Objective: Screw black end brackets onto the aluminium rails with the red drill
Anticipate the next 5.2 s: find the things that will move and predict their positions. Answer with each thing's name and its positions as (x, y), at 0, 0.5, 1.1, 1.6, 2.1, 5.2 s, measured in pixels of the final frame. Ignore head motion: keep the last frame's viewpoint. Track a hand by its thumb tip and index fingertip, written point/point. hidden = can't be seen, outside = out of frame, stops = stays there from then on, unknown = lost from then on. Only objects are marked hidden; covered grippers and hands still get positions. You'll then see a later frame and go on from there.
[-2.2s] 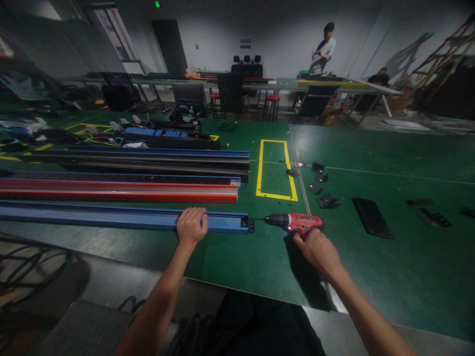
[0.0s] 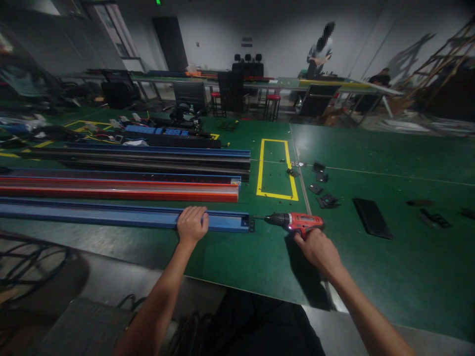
left hand: (206, 214)/(209, 210) (206, 214)/(209, 210) (206, 214)/(208, 210) (206, 213)/(208, 210) (210, 215)/(208, 211) (225, 230)/(217, 212)

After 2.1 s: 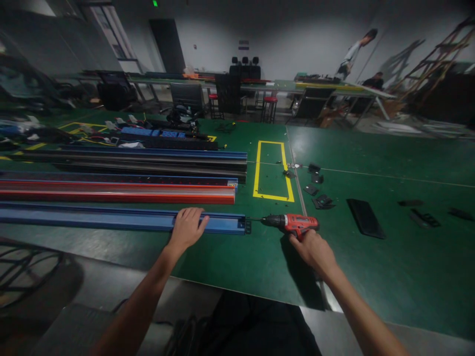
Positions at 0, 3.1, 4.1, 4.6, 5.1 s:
left hand: (207, 217)/(205, 213) (222, 232)/(213, 214) stops

